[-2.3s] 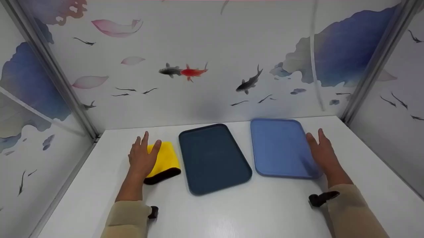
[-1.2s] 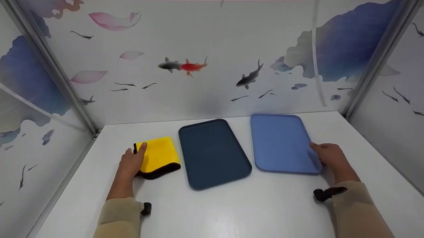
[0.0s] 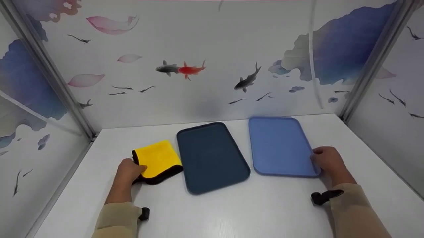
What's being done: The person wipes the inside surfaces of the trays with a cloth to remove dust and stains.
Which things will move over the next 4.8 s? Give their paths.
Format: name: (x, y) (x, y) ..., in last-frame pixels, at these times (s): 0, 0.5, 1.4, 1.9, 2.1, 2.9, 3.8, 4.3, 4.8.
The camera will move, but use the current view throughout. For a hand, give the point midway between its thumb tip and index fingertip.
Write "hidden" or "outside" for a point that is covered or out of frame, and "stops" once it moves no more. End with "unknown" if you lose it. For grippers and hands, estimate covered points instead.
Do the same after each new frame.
yellow cloth with black trim: (157, 161) (157, 161) (156, 162) (156, 162) (156, 162) (156, 160) (153, 155) (153, 153) (152, 152)
left hand: (144, 167) (144, 168) (145, 164) (143, 165) (143, 164) (146, 158) (148, 151) (148, 148) (148, 146)

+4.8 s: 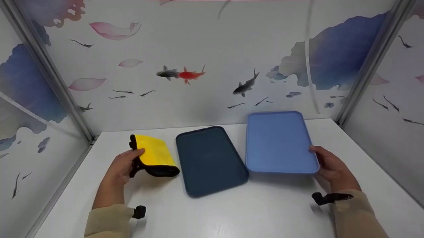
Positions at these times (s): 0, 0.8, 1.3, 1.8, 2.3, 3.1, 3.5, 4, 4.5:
yellow cloth with black trim: (152, 155) (161, 151) (172, 151) (191, 150) (216, 145) (236, 148) (243, 152) (240, 153) (239, 151)
light blue tray: (280, 142) (274, 143) (272, 142) (270, 143) (269, 143) (269, 144) (267, 141) stops
left hand: (148, 149) (157, 144) (169, 145) (190, 144) (217, 139) (238, 144) (246, 157) stops
right hand: (309, 146) (306, 148) (303, 148) (301, 148) (301, 148) (300, 148) stops

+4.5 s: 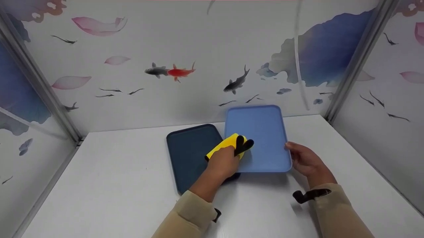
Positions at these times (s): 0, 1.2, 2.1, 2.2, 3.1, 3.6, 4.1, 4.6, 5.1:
yellow cloth with black trim: (231, 149) (249, 151) (267, 154) (266, 155) (258, 152) (253, 148) (244, 145) (240, 140) (241, 141)
left hand: (240, 156) (261, 163) (280, 167) (279, 167) (266, 163) (259, 161) (250, 155) (243, 151) (244, 150)

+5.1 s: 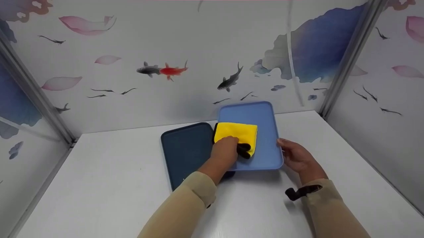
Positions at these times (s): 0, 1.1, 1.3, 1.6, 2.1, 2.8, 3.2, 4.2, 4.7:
yellow cloth with black trim: (235, 139) (255, 139) (255, 138) (254, 138) (250, 135) (234, 132) (229, 128) (227, 128) (242, 128)
left hand: (239, 148) (262, 151) (266, 151) (267, 149) (259, 147) (244, 143) (236, 140) (237, 133) (251, 135)

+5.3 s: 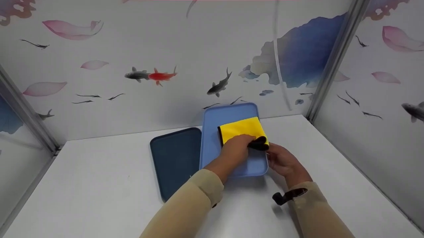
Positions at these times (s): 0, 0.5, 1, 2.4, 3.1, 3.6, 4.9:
yellow cloth with black trim: (242, 134) (242, 134) (235, 132) (216, 125) (207, 121) (207, 117) (228, 119)
light blue tray: (233, 139) (233, 139) (232, 141) (230, 144) (230, 146) (230, 144) (225, 146)
left hand: (254, 142) (258, 143) (246, 141) (225, 134) (216, 130) (214, 125) (234, 126)

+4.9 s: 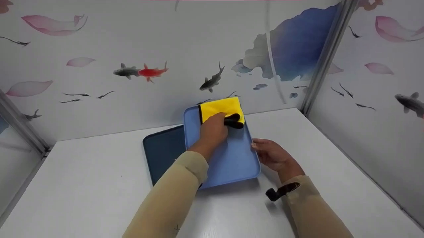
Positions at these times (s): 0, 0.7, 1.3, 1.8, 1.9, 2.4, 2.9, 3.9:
yellow cloth with black trim: (222, 114) (230, 119) (236, 121) (231, 121) (229, 121) (216, 119) (209, 120) (216, 125)
light blue tray: (219, 142) (220, 140) (223, 139) (224, 138) (225, 138) (225, 137) stops
left hand: (228, 121) (237, 129) (243, 136) (235, 135) (232, 134) (219, 131) (213, 133) (223, 138)

